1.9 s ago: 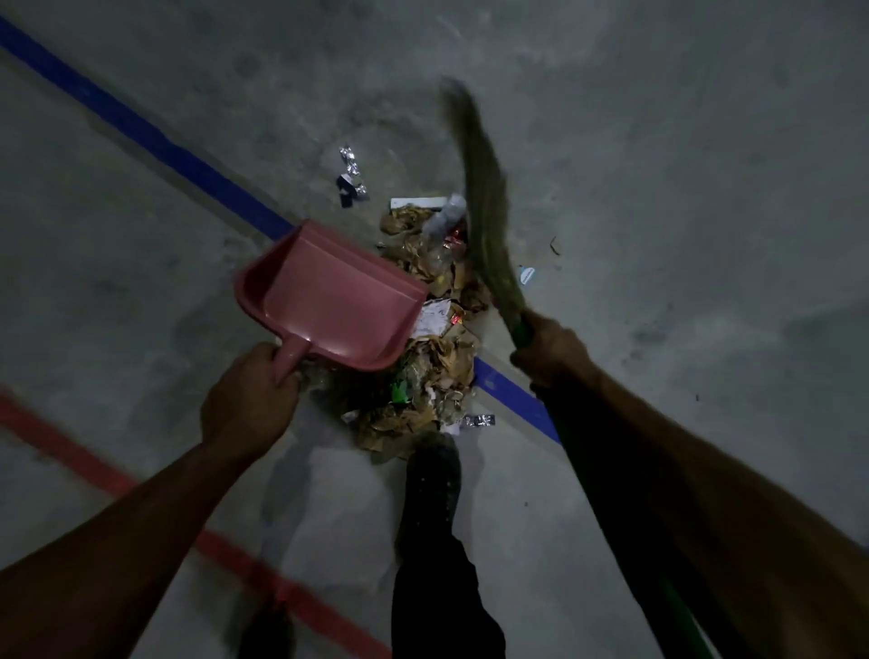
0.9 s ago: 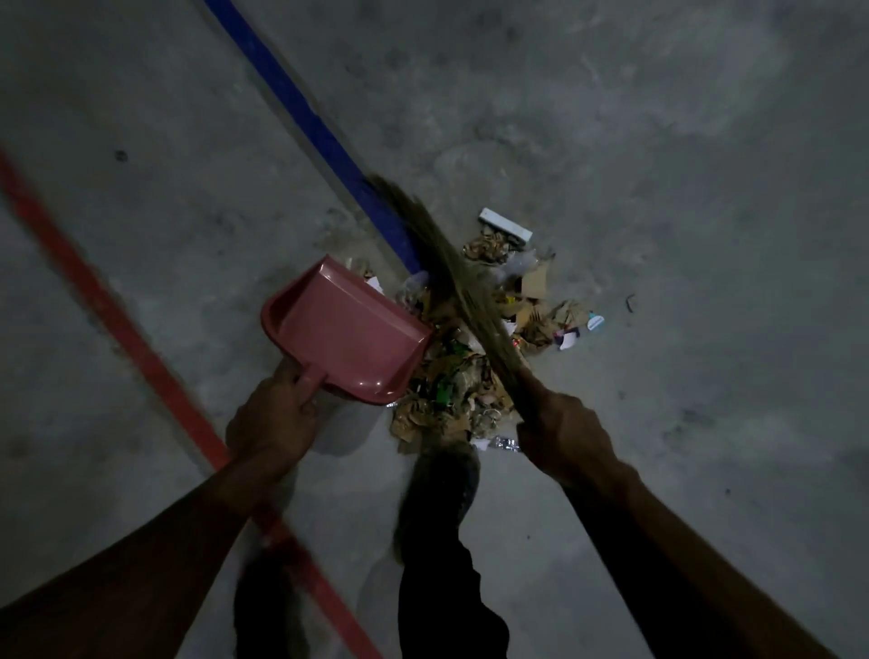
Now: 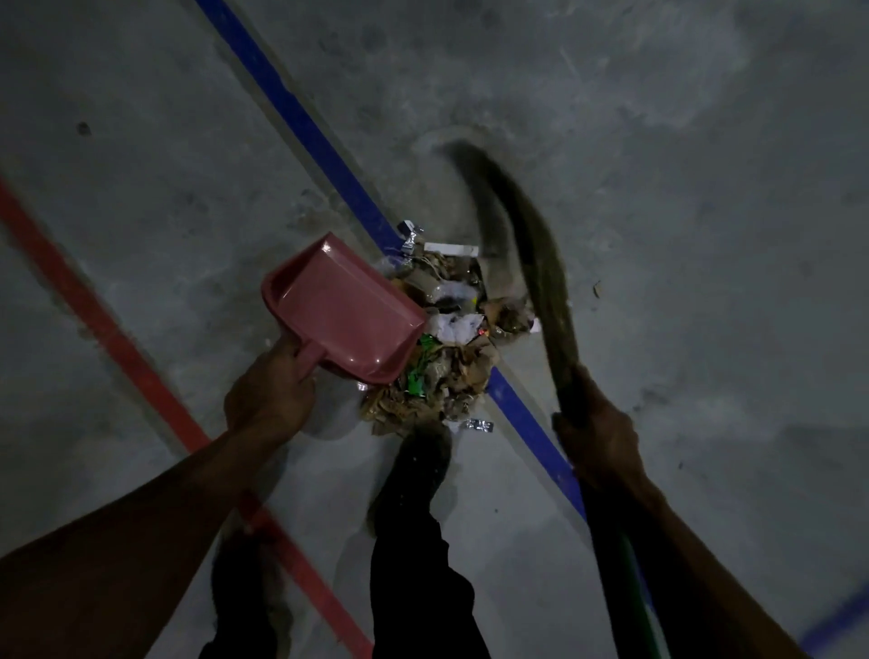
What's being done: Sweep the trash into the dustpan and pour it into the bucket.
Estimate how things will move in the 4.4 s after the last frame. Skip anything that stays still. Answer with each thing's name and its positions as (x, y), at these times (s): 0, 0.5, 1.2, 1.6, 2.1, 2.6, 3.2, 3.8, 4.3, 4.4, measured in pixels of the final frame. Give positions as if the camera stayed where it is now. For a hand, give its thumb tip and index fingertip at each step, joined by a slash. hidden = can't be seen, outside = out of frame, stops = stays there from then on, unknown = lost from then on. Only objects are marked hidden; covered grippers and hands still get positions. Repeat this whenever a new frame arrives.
pink plastic dustpan: (344, 310) (371, 317) (264, 446) (273, 522) (331, 475) (355, 445) (361, 429) (368, 406) stops
grass broom with green handle: (570, 387) (540, 424) (477, 557) (404, 616) (457, 491) (464, 425) (520, 435) (497, 469) (438, 496) (424, 500)
pile of brown cardboard and paper scraps: (434, 353) (445, 362) (402, 374) (387, 388) (387, 388) (396, 377) (398, 383) (388, 405) (377, 395) (372, 395)
clump of plastic wrappers, foil and paper: (441, 279) (455, 279) (375, 313) (366, 336) (366, 336) (378, 318) (390, 309) (380, 305) (383, 292) (381, 291)
left hand: (310, 375)/(300, 346) (333, 379)/(319, 358) (214, 520)/(213, 490) (236, 580)/(236, 549) (297, 534)/(301, 511) (321, 505)/(315, 491) (318, 469)/(310, 457) (311, 427)/(302, 412) stops
right hand: (562, 417)/(578, 361) (534, 448)/(537, 401) (453, 572)/(499, 516) (383, 622)/(424, 574) (445, 492)/(473, 449) (456, 437)/(456, 392) (502, 439)/(516, 395) (486, 478)/(502, 433) (426, 510)/(446, 464) (414, 513)/(434, 465)

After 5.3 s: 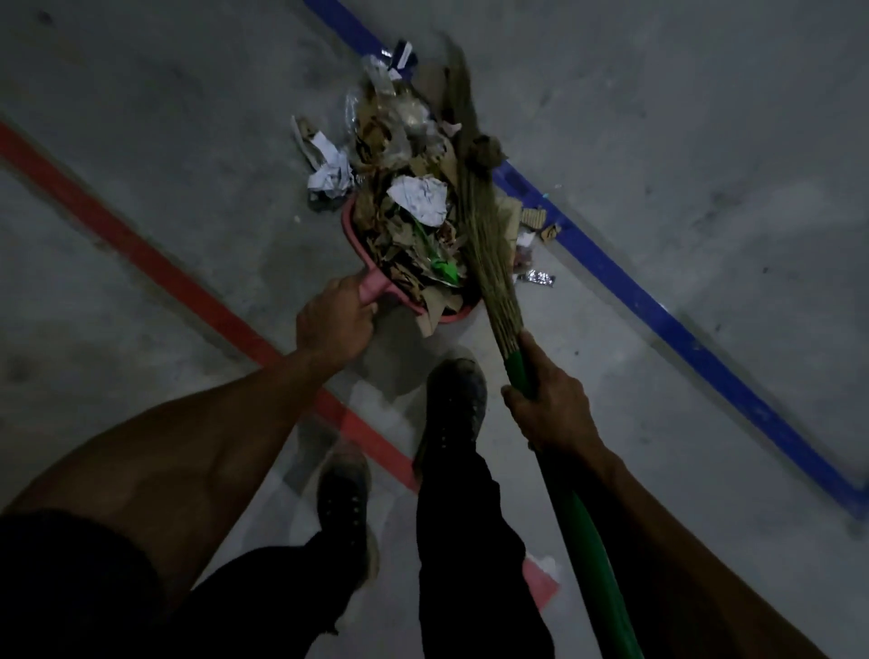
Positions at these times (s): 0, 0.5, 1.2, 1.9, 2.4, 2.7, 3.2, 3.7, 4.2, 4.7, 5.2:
pink plastic dustpan: (410, 258) (36, 365) hidden hidden hidden outside outside outside hidden outside outside
grass broom with green handle: (520, 370) outside hidden hidden hidden hidden hidden outside outside outside outside
pile of brown cardboard and paper scraps: (418, 234) (212, 250) outside outside outside outside outside outside outside stops
left hand: (371, 303)/(356, 291) outside unknown
right hand: (506, 380)/(524, 322) outside/(482, 654) unknown

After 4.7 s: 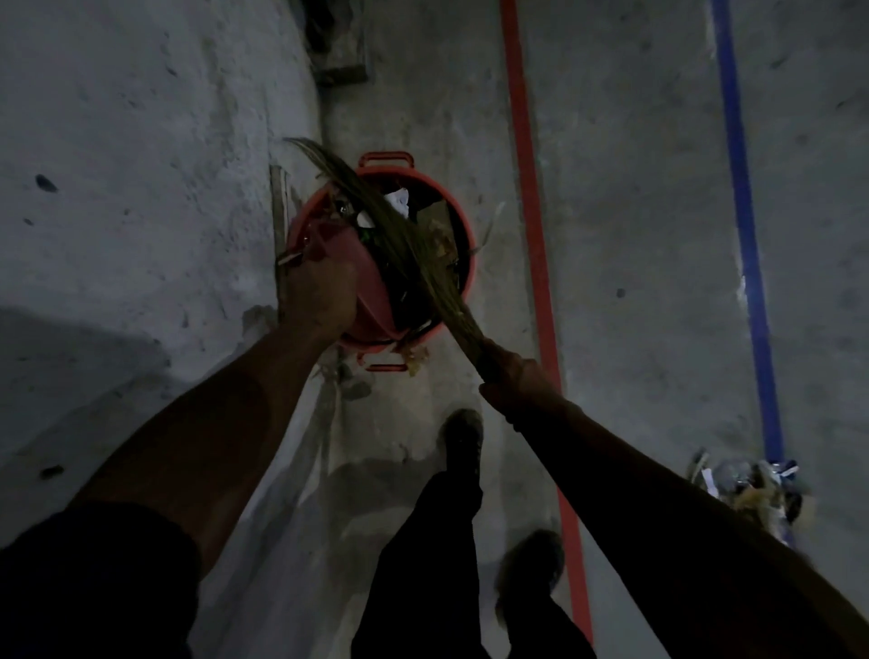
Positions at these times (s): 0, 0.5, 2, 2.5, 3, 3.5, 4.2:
pink plastic dustpan: (350, 283) (346, 305) (851, 485) (761, 461) (734, 465) (721, 460) (736, 487)
grass broom with green handle: (485, 360) (508, 421) outside (657, 631) (711, 638) (727, 554) (726, 606)
clump of plastic wrappers, foil and paper: (750, 492) (750, 492) (750, 492) (750, 492) (791, 537) (834, 568) (867, 640)
left hand: (340, 280)/(331, 281) (319, 341)/(305, 326) (733, 540)/(730, 496) (688, 478)/(684, 453) (669, 478)/(669, 457) (670, 468)/(676, 445) (686, 488)/(700, 469)
right hand: (484, 384)/(482, 332) (500, 447)/(506, 378) outside (653, 627)/(664, 612) (703, 631)/(723, 627) (727, 547)/(723, 541) (728, 600)/(722, 593)

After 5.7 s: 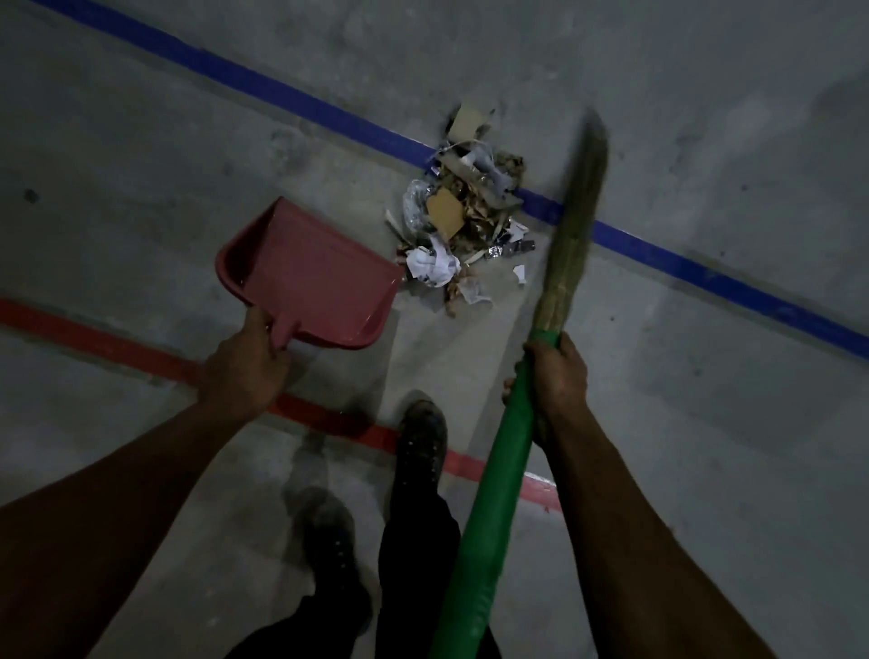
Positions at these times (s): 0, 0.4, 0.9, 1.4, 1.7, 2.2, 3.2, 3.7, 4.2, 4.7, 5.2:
pink plastic dustpan: (311, 276) (296, 326) (317, 373) (402, 359) (410, 334) (415, 293) (418, 310) (436, 319) (423, 326) (234, 568) hidden
grass broom with green handle: (542, 347) (455, 382) (567, 392) (596, 252) (591, 218) (556, 292) (612, 305) (584, 365) (583, 380) outside hidden
clump of plastic wrappers, foil and paper: (459, 211) (451, 225) (454, 215) (454, 215) (454, 215) (427, 269) (420, 295) (441, 307) (417, 311) (260, 465) outside
left hand: (286, 353)/(271, 322) (272, 399)/(258, 366) (297, 451)/(293, 410) (388, 422)/(370, 396) (391, 400)/(367, 381) (399, 350)/(384, 337) (390, 367)/(376, 357) (406, 376)/(396, 368) (409, 400)/(403, 390) outside unknown
right hand: (527, 348)/(533, 335) (440, 378)/(449, 372) (548, 394)/(570, 359) (582, 254)/(591, 212) (576, 220)/(583, 187) (548, 301)/(537, 265) (603, 318)/(606, 270) (577, 378)/(569, 334) (577, 399)/(566, 348) outside/(567, 606) unknown

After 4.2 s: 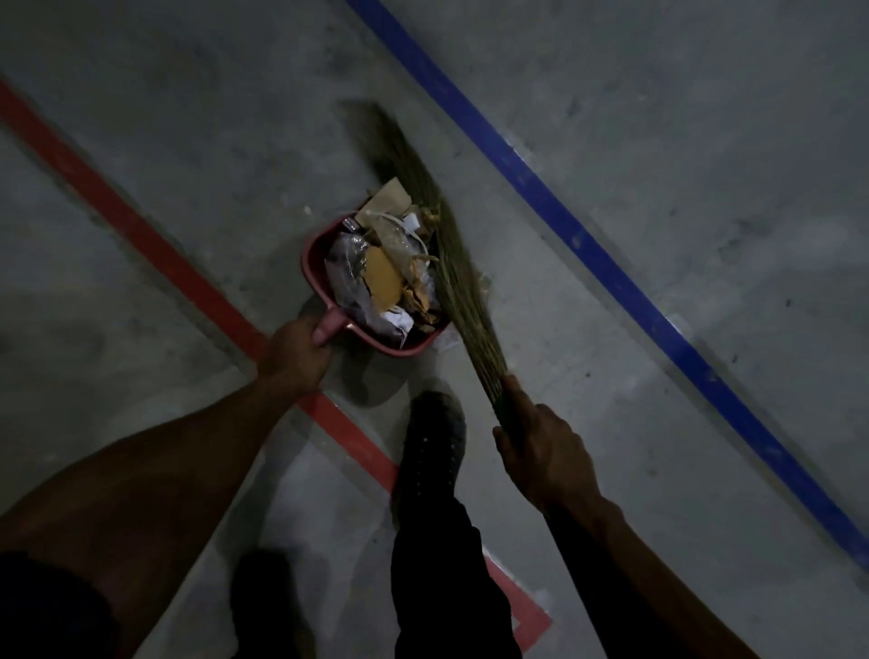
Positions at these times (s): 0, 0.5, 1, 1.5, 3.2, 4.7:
pink plastic dustpan: (376, 279) outside hidden hidden hidden hidden
grass broom with green handle: (509, 408) outside hidden hidden hidden hidden
clump of plastic wrappers, foil and paper: (387, 269) (86, 301) outside hidden outside outside
left hand: (323, 348)/(323, 335) outside unknown
right hand: (493, 425)/(509, 365) outside/(215, 645) unknown

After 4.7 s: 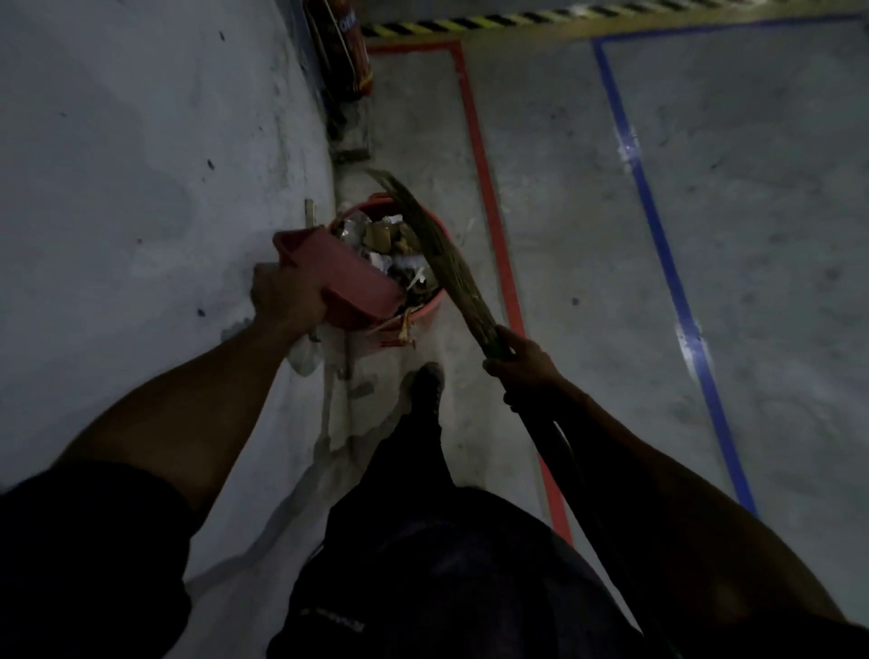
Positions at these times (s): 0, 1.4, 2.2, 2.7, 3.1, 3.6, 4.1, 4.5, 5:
pink plastic dustpan: (342, 279) (724, 430) (757, 515) (661, 474) (678, 488) (701, 521) (712, 541) (735, 556) (729, 553)
grass broom with green handle: (498, 351) outside outside (650, 586) (699, 636) outside outside outside (707, 652)
left hand: (321, 285)/(303, 276) (614, 441)/(600, 419) (699, 551)/(679, 526) (622, 489)/(610, 471) (635, 500)/(628, 485) (656, 526)/(651, 511) (667, 543)/(661, 528) (686, 554)/(682, 537) (684, 546)/(681, 530)
right hand: (490, 362)/(500, 323) outside outside (643, 580)/(648, 577) (691, 626)/(704, 635) outside outside outside (703, 636)/(704, 642)

